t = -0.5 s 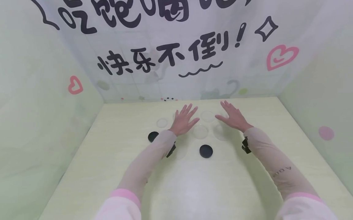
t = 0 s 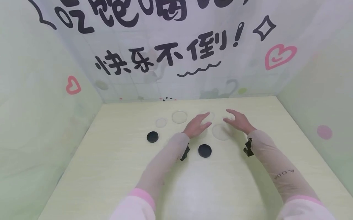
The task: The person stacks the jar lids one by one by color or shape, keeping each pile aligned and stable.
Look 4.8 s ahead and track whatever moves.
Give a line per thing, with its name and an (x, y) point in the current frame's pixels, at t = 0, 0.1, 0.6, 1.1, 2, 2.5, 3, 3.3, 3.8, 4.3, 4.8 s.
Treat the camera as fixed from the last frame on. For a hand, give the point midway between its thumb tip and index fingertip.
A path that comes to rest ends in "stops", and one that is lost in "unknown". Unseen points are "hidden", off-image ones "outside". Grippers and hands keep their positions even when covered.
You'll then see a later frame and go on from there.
left hand: (211, 117) (214, 120) (217, 121) (218, 125) (218, 128) (218, 130) (217, 130) (218, 130) (218, 129) (219, 128) (217, 126)
right hand: (227, 115) (228, 116) (231, 122) (231, 126) (233, 128) (233, 128) (233, 129) (233, 129) (234, 128) (234, 127) (232, 125)

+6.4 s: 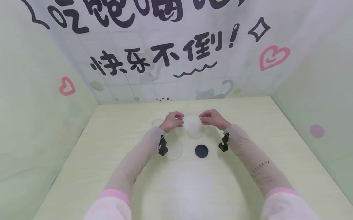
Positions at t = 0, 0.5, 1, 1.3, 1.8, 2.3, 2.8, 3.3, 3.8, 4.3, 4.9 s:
large clear round lid: (192, 123) (181, 128) (176, 136) (173, 140) (172, 143) (171, 145) (172, 146) stops
left hand: (184, 120) (173, 124) (168, 131) (166, 135) (164, 138) (164, 140) (165, 141) (165, 142) (165, 143) (164, 141) (163, 135)
right hand: (201, 119) (190, 123) (184, 132) (182, 136) (180, 139) (179, 140) (180, 141) (180, 141) (181, 142) (180, 142) (180, 137)

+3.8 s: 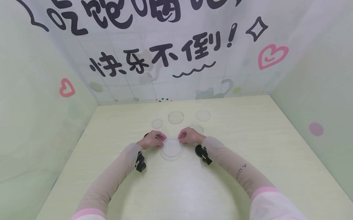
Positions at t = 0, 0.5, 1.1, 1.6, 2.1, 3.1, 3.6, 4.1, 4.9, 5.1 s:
left hand: (165, 143) (164, 142) (163, 135) (164, 125) (169, 117) (170, 116) (171, 118) (170, 121) stops
right hand: (180, 142) (180, 142) (180, 137) (179, 126) (179, 116) (183, 116) (184, 117) unknown

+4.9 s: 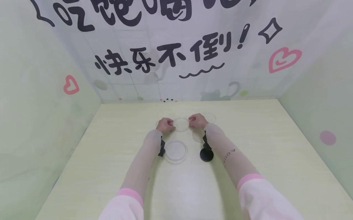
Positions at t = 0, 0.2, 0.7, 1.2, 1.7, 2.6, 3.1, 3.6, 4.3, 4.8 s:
clear lid with darker rim: (181, 124) (181, 125) (182, 125) (182, 125) (182, 125) (178, 130) (178, 135) (177, 139) (176, 146) (176, 148)
left hand: (175, 125) (175, 125) (175, 126) (175, 123) (174, 122) (170, 127) (170, 131) (170, 134) (169, 140) (169, 143)
right hand: (189, 122) (188, 123) (189, 122) (191, 121) (191, 121) (187, 125) (185, 128) (184, 132) (183, 140) (183, 142)

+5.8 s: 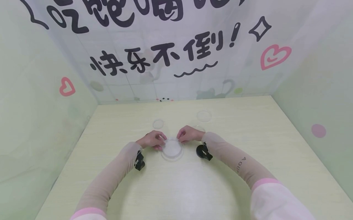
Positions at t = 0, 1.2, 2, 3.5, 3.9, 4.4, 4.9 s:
left hand: (166, 143) (170, 129) (185, 122) (192, 130) (192, 130) (191, 129) (186, 125)
right hand: (179, 141) (186, 126) (201, 120) (204, 129) (204, 129) (204, 128) (199, 125)

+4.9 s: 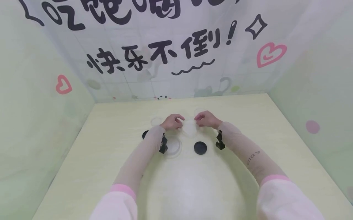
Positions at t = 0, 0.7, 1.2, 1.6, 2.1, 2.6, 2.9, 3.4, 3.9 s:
medium translucent round lid: (189, 127) (179, 129) (174, 134) (171, 137) (169, 141) stops
left hand: (184, 123) (173, 125) (169, 129) (165, 132) (163, 136) (163, 137) stops
right hand: (197, 122) (186, 124) (181, 128) (177, 131) (175, 136) stops

